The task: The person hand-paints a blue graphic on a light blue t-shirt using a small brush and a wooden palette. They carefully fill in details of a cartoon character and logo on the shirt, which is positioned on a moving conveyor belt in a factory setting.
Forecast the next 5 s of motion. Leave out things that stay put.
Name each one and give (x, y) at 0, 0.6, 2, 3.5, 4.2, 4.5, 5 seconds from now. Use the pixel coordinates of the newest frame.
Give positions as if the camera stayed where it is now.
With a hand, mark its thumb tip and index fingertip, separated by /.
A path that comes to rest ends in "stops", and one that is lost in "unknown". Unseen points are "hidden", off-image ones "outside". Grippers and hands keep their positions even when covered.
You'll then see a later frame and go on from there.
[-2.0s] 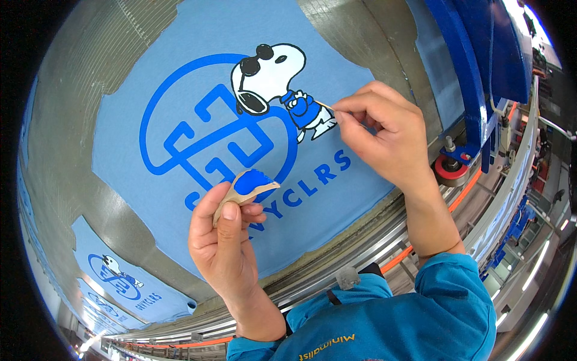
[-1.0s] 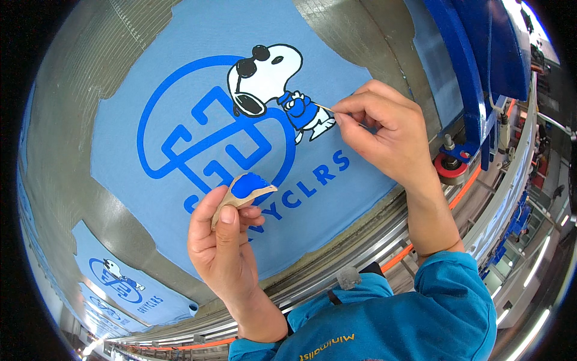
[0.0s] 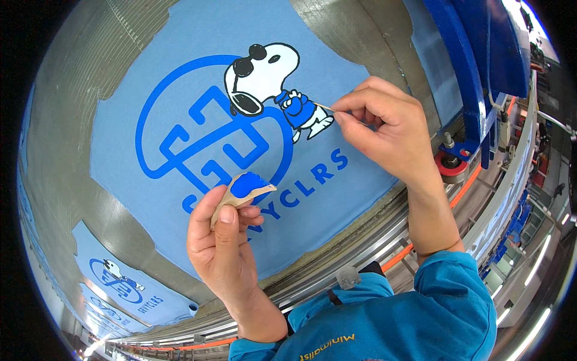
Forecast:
tan palette scrap with blue paint: (243, 191) hidden (246, 191) (260, 180) (263, 182) (264, 182) (250, 186)
thin wooden stick brush: (332, 110) (332, 111) (335, 110) (311, 167) (310, 172) (310, 172) (317, 122)
right hand: (343, 119)/(339, 110) (342, 119)/(339, 111) (345, 119)/(340, 112) (319, 170)/(313, 163) (317, 174)/(313, 169) (318, 175)/(313, 169) (328, 131)/(323, 120)

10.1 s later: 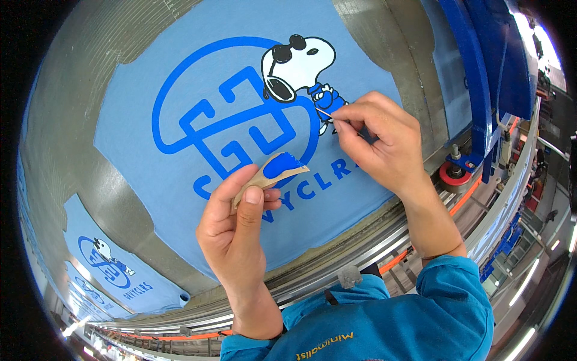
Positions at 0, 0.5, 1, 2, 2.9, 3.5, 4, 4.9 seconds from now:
tan palette scrap with blue paint: (273, 172) (273, 173) (273, 173) (273, 174) (274, 173) (275, 169) (274, 168) (257, 167)
thin wooden stick brush: (332, 117) (332, 117) (333, 118) (335, 119) (334, 117) (333, 140) (324, 162) (341, 127)
right hand: (340, 125)/(340, 117) (341, 127)/(339, 116) (342, 127)/(340, 116) (344, 128)/(342, 117) (343, 127)/(341, 116) (342, 148)/(339, 137) (332, 165)/(326, 159) (343, 136)/(339, 124)

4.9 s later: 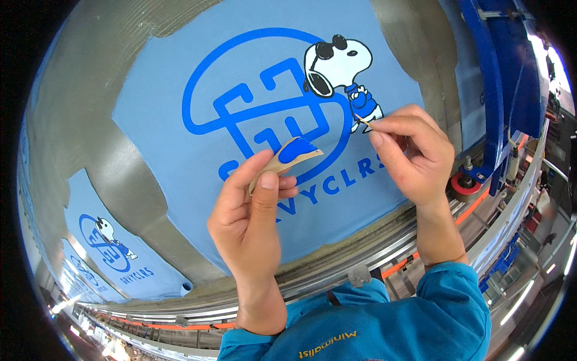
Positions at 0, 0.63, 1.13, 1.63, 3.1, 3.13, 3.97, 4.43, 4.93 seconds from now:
tan palette scrap with blue paint: (288, 157) (265, 160) (265, 160) (267, 161) (267, 160) (267, 160) (270, 162) (298, 156) (305, 139)
thin wooden stick brush: (371, 127) (324, 104) (322, 104) hidden (337, 104) (335, 104) (331, 106) (346, 101) hidden
left hand: (268, 174)/(266, 151) (239, 182)/(236, 149) (239, 182)/(237, 150) (241, 182)/(238, 150) (241, 183)/(238, 150) (241, 183)/(239, 150) (243, 182)/(242, 151) (274, 173)/(275, 145) (284, 153)/(296, 124)
right hand: (371, 137)/(370, 124) (331, 114)/(332, 108) (330, 113)/(332, 106) unknown

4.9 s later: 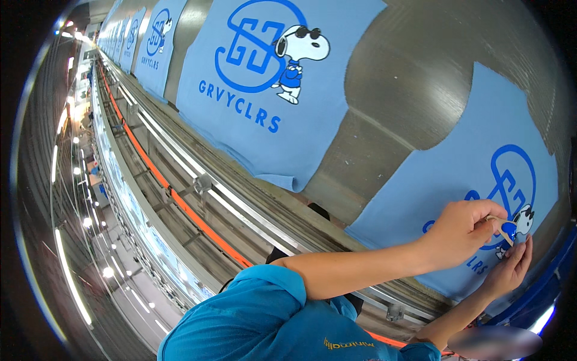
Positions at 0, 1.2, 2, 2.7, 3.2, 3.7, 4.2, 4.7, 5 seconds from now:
tan palette scrap with blue paint: (503, 229) (234, 14) (238, 31) stops
thin wooden stick brush: hidden (317, 99) (306, 93) (305, 94) (305, 92) (305, 91) (304, 92) (315, 92) (316, 93)
left hand: (495, 223)/(502, 216) (212, 27)/(230, 16) (214, 38)/(230, 27) stops
right hand: (523, 244)/(527, 235) (320, 109)/(318, 98) (307, 104)/(304, 95) (306, 105)/(304, 96) (311, 102)/(306, 93) (307, 103)/(304, 93) (307, 103)/(304, 93) (318, 104)/(315, 94) (318, 105)/(315, 94)

